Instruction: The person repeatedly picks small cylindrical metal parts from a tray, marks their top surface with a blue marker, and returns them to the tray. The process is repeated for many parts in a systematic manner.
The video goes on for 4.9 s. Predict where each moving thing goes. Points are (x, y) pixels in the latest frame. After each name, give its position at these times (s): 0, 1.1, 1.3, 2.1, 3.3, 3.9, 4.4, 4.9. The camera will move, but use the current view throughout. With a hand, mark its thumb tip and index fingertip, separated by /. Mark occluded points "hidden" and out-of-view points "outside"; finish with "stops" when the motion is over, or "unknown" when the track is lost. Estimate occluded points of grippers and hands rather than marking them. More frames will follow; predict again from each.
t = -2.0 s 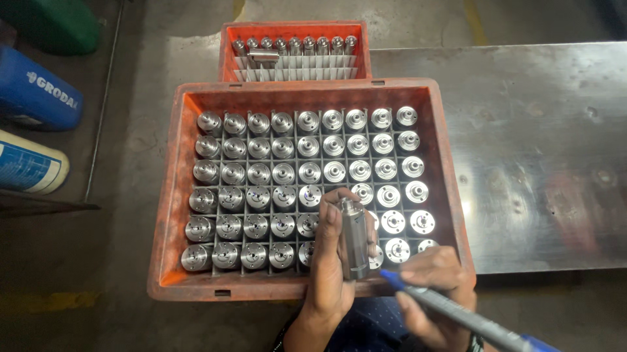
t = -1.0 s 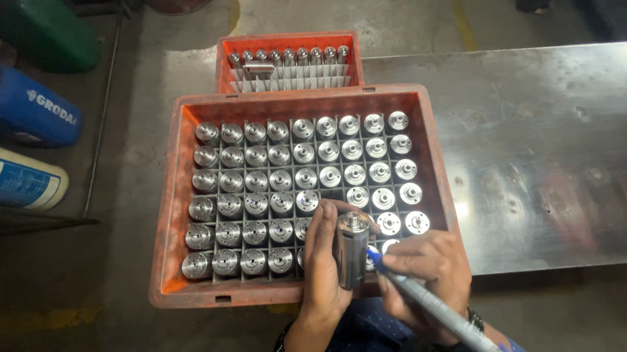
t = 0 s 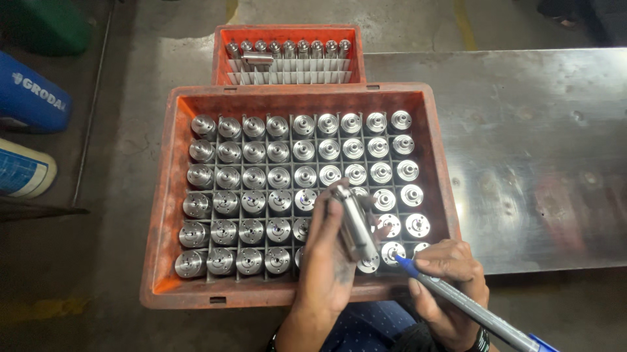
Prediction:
blue marker pen: (472, 308) (466, 307) (429, 289) hidden (443, 285) (466, 289) (407, 309) (422, 304)
cylindrical metal part: (353, 222) (344, 233) (301, 149) hidden (281, 56) stops
cylindrical metal part: (306, 200) (306, 200) (306, 200) (306, 200) (260, 158) (329, 232) (338, 250) (343, 243)
left hand: (329, 200)/(343, 182) (338, 207)/(345, 197) (298, 129)/(302, 125) (285, 45)/(279, 36) (275, 197)/(255, 147) (300, 200)/(335, 206) (319, 214)/(347, 213) (320, 208)/(341, 205)
right hand: (411, 277)/(430, 262) (409, 280)/(425, 264) (401, 271)/(417, 261) (393, 256)/(400, 252) (406, 264)/(418, 250) (409, 263)/(421, 243) (370, 281)/(379, 267) (370, 278)/(381, 266)

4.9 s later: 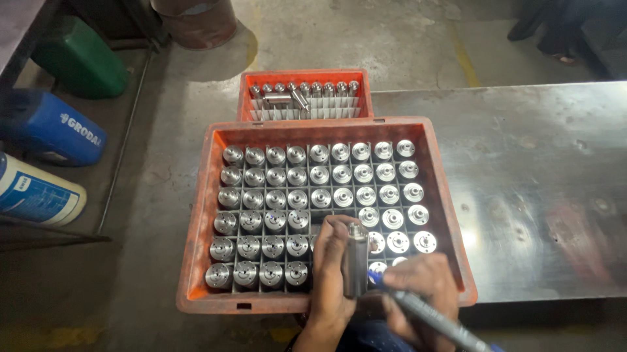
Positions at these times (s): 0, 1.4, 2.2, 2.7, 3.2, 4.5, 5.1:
blue marker pen: (431, 315) (440, 308) (455, 317) (425, 322) (441, 319) (460, 302) (462, 304)
cylindrical metal part: (356, 260) (344, 218) stops
cylindrical metal part: (298, 220) (297, 220) (351, 252) (356, 256) (356, 266) (320, 220) (320, 220)
cylindrical metal part: (274, 221) (274, 221) (274, 221) (274, 221) (274, 221) hidden (298, 230)
left hand: (334, 227)/(353, 225) (297, 219)/(295, 190) (342, 228)/(340, 219) (353, 238)/(355, 227) (332, 231)/(347, 231) (275, 227)/(284, 198) (273, 211)/(296, 191)
right hand: (382, 292)/(391, 278) (400, 295)/(410, 275) (398, 295)/(406, 276) (384, 289)/(391, 277) (388, 292)/(398, 280) (410, 279)/(420, 263) (411, 282)/(422, 266)

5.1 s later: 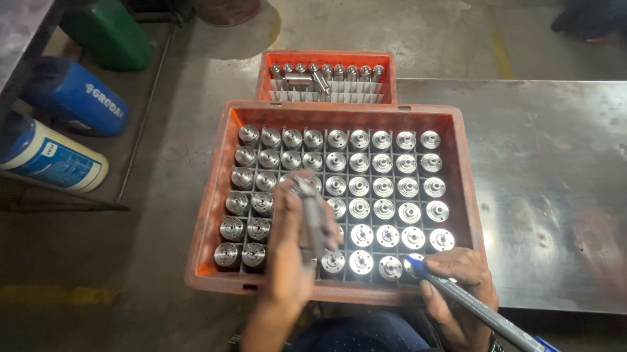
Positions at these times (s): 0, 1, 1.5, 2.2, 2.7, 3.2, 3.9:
blue marker pen: (477, 308) (442, 326) (426, 332) (473, 303) (478, 299) (461, 290) (374, 308)
cylindrical metal part: (312, 217) (370, 260) (365, 257) (307, 205) stops
cylindrical metal part: (262, 203) (262, 203) (262, 203) hidden hidden (201, 177) (308, 251)
left hand: (287, 195)/(312, 176) (359, 231)/(363, 222) (354, 228)/(359, 217) (318, 210)/(312, 176) (276, 214)/(276, 186) (188, 200)/(178, 137) (288, 218)/(309, 214)
right hand: (424, 280)/(437, 264) (401, 294)/(412, 284) (394, 296)/(405, 286) (421, 260)/(433, 249) (432, 248)/(449, 242) (422, 255)/(438, 244) (347, 285)/(355, 269)

